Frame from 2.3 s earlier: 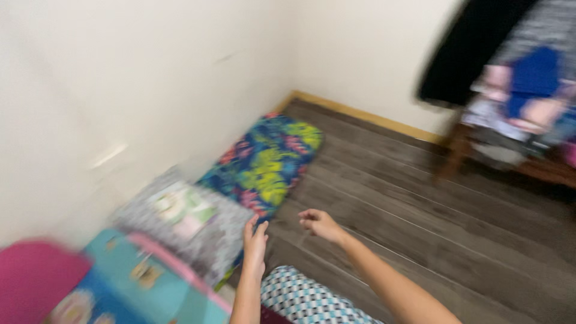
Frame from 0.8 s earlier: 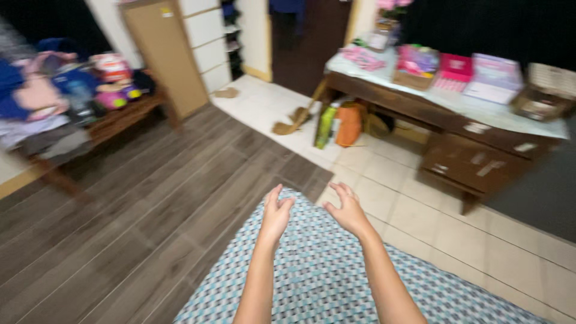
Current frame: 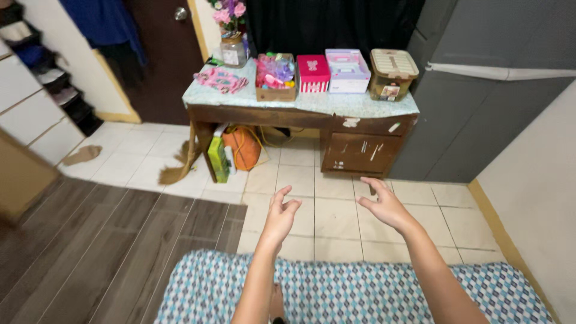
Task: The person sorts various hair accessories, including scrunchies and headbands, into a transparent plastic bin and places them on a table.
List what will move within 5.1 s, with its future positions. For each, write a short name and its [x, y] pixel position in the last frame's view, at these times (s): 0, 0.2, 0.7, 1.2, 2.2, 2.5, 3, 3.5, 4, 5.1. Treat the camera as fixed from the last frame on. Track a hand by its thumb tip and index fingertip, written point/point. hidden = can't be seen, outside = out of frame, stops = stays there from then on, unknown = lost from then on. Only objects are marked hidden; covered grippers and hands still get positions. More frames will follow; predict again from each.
pink cartoon-print cloth: [220, 80] [220, 80] [220, 80] [220, 80] [213, 81] [215, 81] [207, 83] stops
pink Sugar Kids shoebox: [313, 73] [313, 73] [313, 73] [313, 73] [313, 73] [313, 73] [313, 73] [313, 73] [313, 73] [335, 33]
left hand: [298, 201]/[290, 187] [293, 169]/[288, 158] [284, 105]/[281, 98] [287, 87]/[287, 83] [217, 94]/[208, 90] [223, 83]/[208, 81] [216, 92]/[210, 78] [254, 65]/[251, 64] [298, 74]/[291, 76] [327, 42]/[316, 46]
right hand: [358, 199]/[363, 179] [347, 171]/[353, 155] [321, 113]/[327, 102] [325, 88]/[330, 83] [264, 75]/[261, 73] [240, 71]/[238, 69] [260, 64]/[259, 65] [296, 64]/[297, 61] [333, 84]/[333, 83] [344, 57]/[337, 36]

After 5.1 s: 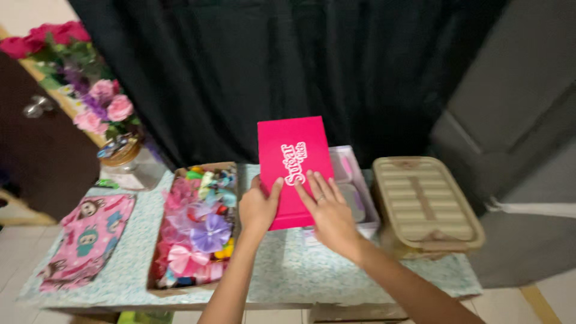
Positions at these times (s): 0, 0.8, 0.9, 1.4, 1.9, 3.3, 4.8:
pink Sugar Kids shoebox: [295, 171] [485, 188] [482, 186] [486, 184] [486, 184] [486, 184] [288, 170]
lavender shoebox holding small containers: [351, 187] [351, 187] [351, 187] [351, 187] [337, 198] [461, 156] [188, 194]
left hand: [280, 181]/[262, 178] [425, 199]/[414, 210] [426, 201]/[404, 204] [414, 203]/[406, 208] [309, 218]/[289, 220] [434, 162]/[423, 167] [132, 220]/[136, 221]
right hand: [319, 220]/[298, 180] [504, 244]/[491, 192] [503, 241]/[491, 190] [483, 239]/[486, 187] [382, 248]/[371, 228] [552, 203]/[553, 185] [310, 207]/[312, 162]

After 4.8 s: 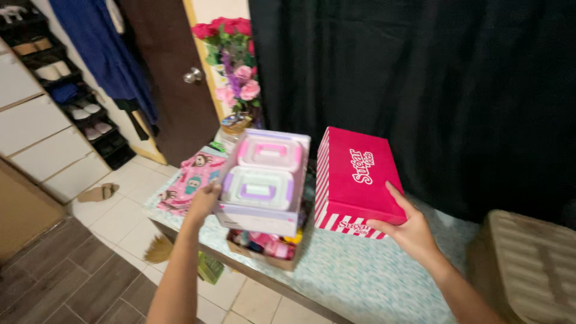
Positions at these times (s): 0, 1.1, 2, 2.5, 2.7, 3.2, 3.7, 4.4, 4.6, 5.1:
pink Sugar Kids shoebox: [358, 182] [278, 167] [272, 190] stops
lavender shoebox holding small containers: [265, 180] [286, 203] stops
translucent tan plastic bin: [504, 288] [504, 288] [493, 296] [410, 269] [412, 269] [395, 249] stops
cream ribbed bin lid: [538, 266] [538, 266] [497, 272] [413, 248] [416, 247] [411, 237] [319, 149] [288, 152] stops
small black fuzzy scrunchie: hidden hidden hidden hidden hidden hidden [392, 234] [404, 235] [436, 213] [496, 279]
large black hair bun scrunchie: hidden hidden hidden hidden hidden hidden [358, 244] [371, 240] [369, 239] [422, 220]
left hand: [219, 185]/[222, 188] [327, 192]/[320, 177] [410, 246]/[397, 244] [371, 252]/[333, 248] [365, 257]/[338, 248] [358, 262]/[336, 245] [307, 270]/[303, 260] [376, 254]/[369, 245] [375, 264]/[361, 240] [409, 226]/[402, 219]
right hand: [370, 223]/[385, 182] [440, 226]/[445, 208] [486, 234]/[496, 232] [429, 209]/[432, 215] [432, 208]/[431, 210] [423, 195]/[421, 198] [363, 129]/[360, 125] [402, 250]/[402, 235] [432, 216]/[434, 208] [478, 249]/[483, 217]

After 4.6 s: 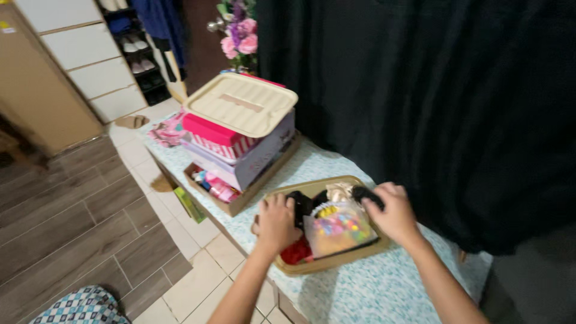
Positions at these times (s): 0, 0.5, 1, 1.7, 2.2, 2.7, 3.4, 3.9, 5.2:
translucent tan plastic bin: [328, 225] [328, 225] [328, 225] [313, 220] [390, 168] stops
small black fuzzy scrunchie: [365, 197] [404, 278] [404, 278] [404, 278] [404, 278] [404, 278] [404, 278] [404, 278] hidden
large black hair bun scrunchie: [299, 207] [327, 193] [435, 249] [417, 256] stops
left hand: [295, 231]/[289, 205] [317, 197]/[310, 188] [402, 243]/[399, 216] [271, 226]/[261, 211] [364, 142]/[356, 114] [447, 104]/[448, 77] [559, 152]/[571, 124] [560, 160]/[571, 134] outside
right hand: [366, 201]/[374, 195] [407, 247]/[423, 217] [440, 246]/[443, 237] [424, 176]/[452, 155] outside outside outside outside outside

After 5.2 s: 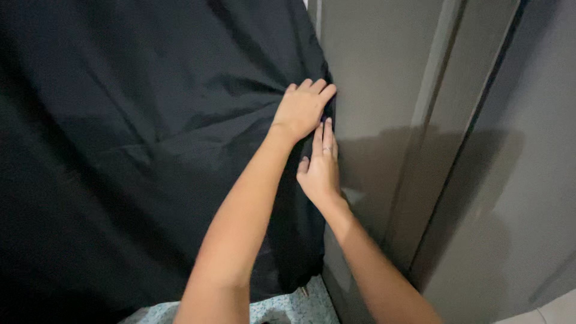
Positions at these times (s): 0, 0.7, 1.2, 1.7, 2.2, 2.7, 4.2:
left hand: [320, 116]/[330, 90] [331, 80]/[328, 78] [323, 98]/[324, 94] [332, 110]/[336, 85] [320, 181]/[325, 159] [326, 206]/[332, 183] outside
right hand: [307, 160]/[321, 124] [309, 149]/[333, 116] [306, 154]/[331, 117] [311, 203]/[333, 172] [307, 258]/[322, 231] [303, 286]/[313, 276] outside

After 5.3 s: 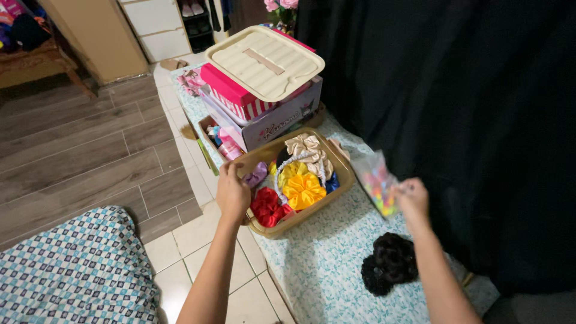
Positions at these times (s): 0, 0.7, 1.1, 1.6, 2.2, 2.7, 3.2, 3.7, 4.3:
clear pouch of colorful hair ties: [378, 184] [348, 205] stops
white headband: [293, 162] [274, 175] [323, 129] [365, 180] [359, 159] stops
champagne satin scrunchies: [309, 151] [309, 151] [309, 151] [309, 151] [309, 151] [305, 152] [333, 143] [380, 194] hidden
golden orange satin scrunchie: [303, 191] [303, 191] [253, 174] [259, 174] [259, 174] [259, 174] [287, 158] [295, 159] [358, 205]
left hand: [240, 181]/[242, 166] [234, 176]/[236, 161] [234, 173]/[233, 158] [234, 173]/[232, 159] [235, 173]/[233, 159] [257, 175]/[233, 154] [279, 176]/[281, 162] [303, 174]/[299, 158] [351, 222]/[350, 208]
right hand: [392, 189]/[401, 186] [279, 171]/[275, 162] [347, 129]/[351, 125] [381, 186]/[382, 190] [368, 186]/[383, 167] [306, 154]/[303, 148] [334, 141]/[339, 135] [377, 187]/[388, 180] [354, 224]/[365, 202]

